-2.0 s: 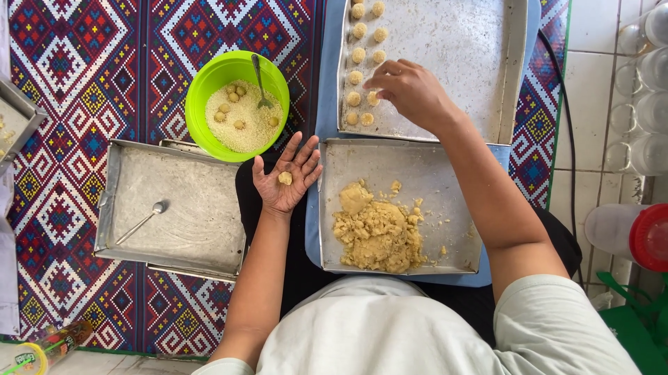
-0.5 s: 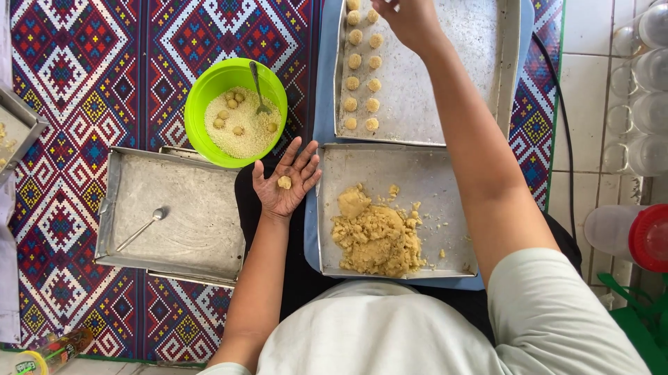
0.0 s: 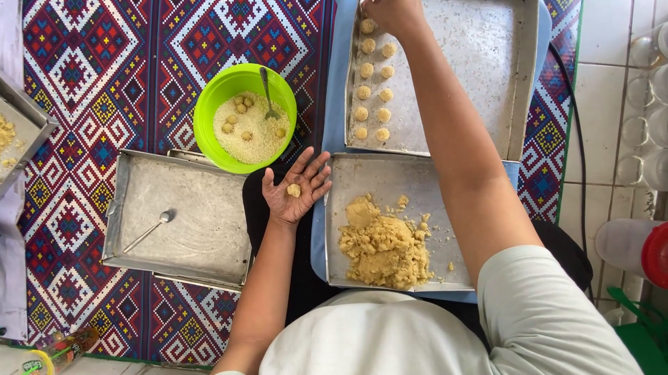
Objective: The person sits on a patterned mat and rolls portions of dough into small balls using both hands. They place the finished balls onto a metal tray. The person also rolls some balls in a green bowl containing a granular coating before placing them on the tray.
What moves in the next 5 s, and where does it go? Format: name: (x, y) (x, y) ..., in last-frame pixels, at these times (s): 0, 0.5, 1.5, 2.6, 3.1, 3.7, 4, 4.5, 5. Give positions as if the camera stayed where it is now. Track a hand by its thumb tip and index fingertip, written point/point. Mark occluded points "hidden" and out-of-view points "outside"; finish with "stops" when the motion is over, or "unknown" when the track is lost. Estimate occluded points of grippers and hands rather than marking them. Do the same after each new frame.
plain dough ball: (293, 191) (295, 188) (296, 187) (358, 226) (400, 220) (442, 215) (429, 210) (419, 242) (386, 238)
left hand: (268, 170)/(312, 150) (271, 168)/(313, 148) (271, 167)/(314, 147) (335, 186)/(389, 163) (385, 214)/(426, 189) (352, 223)/(382, 195) (352, 223)/(384, 196) (380, 210)/(411, 191) (388, 203)/(404, 185)
right hand: (367, 8)/(369, 4) (361, 14)/(367, 15) (389, 30)/(390, 18) (458, 205)/(451, 200) (403, 266)/(394, 262) (443, 216)/(437, 212) (435, 209)/(427, 209) (421, 251)/(422, 231) (448, 267)/(450, 252)

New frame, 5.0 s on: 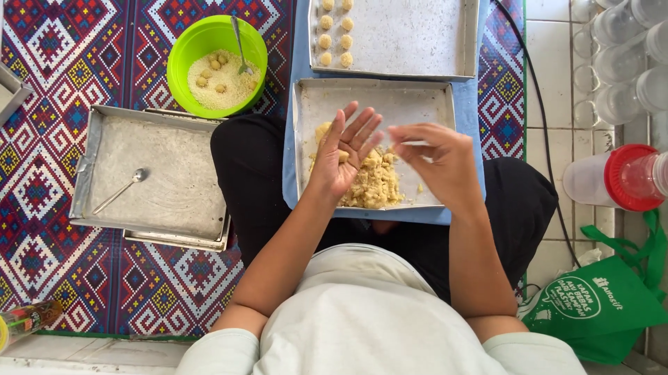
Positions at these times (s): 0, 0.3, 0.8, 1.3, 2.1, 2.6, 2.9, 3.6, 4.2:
plain dough ball: (342, 156) (342, 158) (347, 161) (348, 164) (347, 167) (360, 164) (369, 161) (353, 178) hidden
left hand: (340, 115)/(355, 103) (318, 118)/(351, 101) (329, 121)/(360, 104) (334, 123)/(363, 108) (334, 126)/(356, 111) (339, 132)/(371, 113) (341, 127)/(368, 109) (347, 130)/(383, 116) (346, 129)/(368, 104)
right hand: (391, 150)/(390, 132) (362, 161)/(357, 149) (358, 168)/(353, 164) (358, 167)/(353, 164) (381, 166)/(356, 152) (363, 169)/(349, 164) (364, 165)/(363, 147) (367, 178)/(351, 176) (366, 169)/(356, 158)

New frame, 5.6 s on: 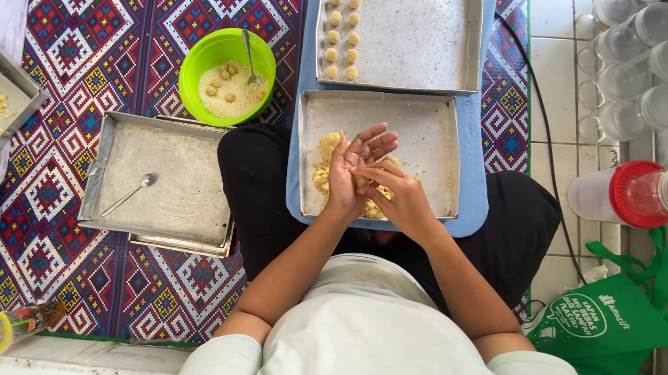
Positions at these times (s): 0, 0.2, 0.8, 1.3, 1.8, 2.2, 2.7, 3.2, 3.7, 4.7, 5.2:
left hand: (342, 137)/(382, 124) (339, 138)/(378, 124) (343, 138)/(377, 126) (343, 138)/(374, 124) (342, 138)/(374, 124) (342, 135)/(375, 120) (335, 139)/(362, 126) (347, 142)/(375, 129) (347, 143)/(374, 130) (361, 144)/(377, 133) (365, 144)/(382, 135)
right hand: (359, 187)/(356, 171) (362, 181)/(360, 168) (358, 187)/(353, 178) (357, 186)/(352, 173) (355, 184)/(352, 174) (356, 183)/(353, 170) (363, 176)/(363, 164) (358, 183)/(360, 165) (360, 184)/(358, 177) (366, 185)/(361, 184) (372, 187)/(365, 184)

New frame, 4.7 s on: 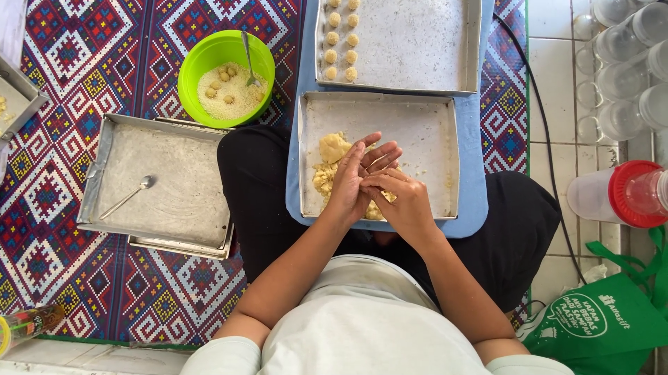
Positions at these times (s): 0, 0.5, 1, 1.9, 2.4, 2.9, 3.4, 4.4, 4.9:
plain dough ball: hidden hidden (351, 178) (341, 175) (352, 174) (363, 173) (375, 171) (369, 186) (381, 178)
left hand: (361, 146)/(376, 135) (364, 146)/(381, 136) (348, 142)/(358, 132) (330, 135)/(340, 127) (335, 138)/(360, 125) (341, 140)/(373, 125) (349, 144)/(374, 128) (355, 148)/(382, 134) (353, 149)/(379, 135)
right hand: (365, 187)/(361, 185) (372, 188)/(365, 186) (376, 173)/(378, 167) (361, 182)/(355, 177) (354, 186)/(342, 172) (364, 181)/(352, 180) (374, 179)/(372, 160) (364, 191)/(361, 180) (375, 183)/(373, 169)

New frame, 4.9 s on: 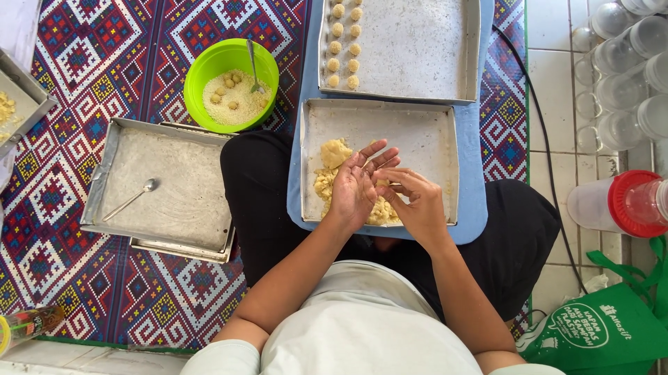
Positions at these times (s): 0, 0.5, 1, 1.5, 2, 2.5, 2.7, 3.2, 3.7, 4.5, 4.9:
plain dough ball: (382, 183) (382, 183) (385, 183) (378, 184) (379, 182) (379, 180) (375, 182) (378, 182) (381, 185) (377, 175) (369, 180)
right hand: (376, 188)/(374, 175) (376, 186)/(376, 175) (383, 183)/(381, 177) (376, 189)/(375, 176) (364, 193)/(358, 189) (375, 186)/(377, 171) (378, 184)/(371, 173) (373, 192)/(377, 174) (367, 192)/(375, 177) (375, 179)/(372, 166) (361, 184)/(362, 168)

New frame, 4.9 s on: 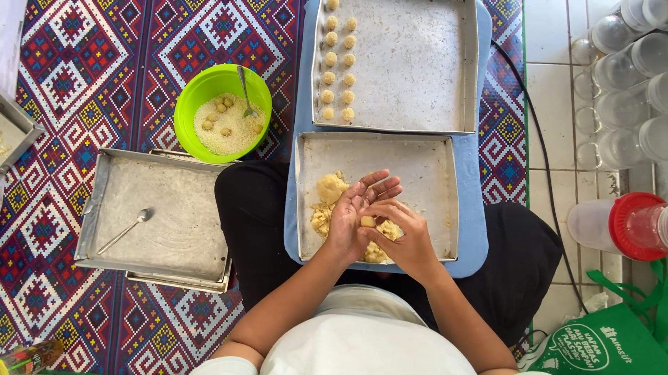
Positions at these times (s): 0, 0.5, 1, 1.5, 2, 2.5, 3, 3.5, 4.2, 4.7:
left hand: (357, 185)/(384, 171) (357, 184)/(385, 171) (357, 185)/(387, 172) (349, 184)/(377, 169) (351, 188)/(380, 173) (354, 190)/(385, 175) (357, 190)/(386, 178) (352, 188)/(375, 177) (346, 189)/(365, 179) (346, 190)/(364, 180)
right hand: (360, 227)/(361, 212) (367, 219)/(364, 206) (363, 225)/(360, 218) (363, 234)/(359, 224) (367, 232)/(359, 223) (370, 234)/(361, 227) (379, 229)/(366, 220) (392, 218)/(383, 212) (392, 216)/(393, 202) (390, 218)/(389, 203)

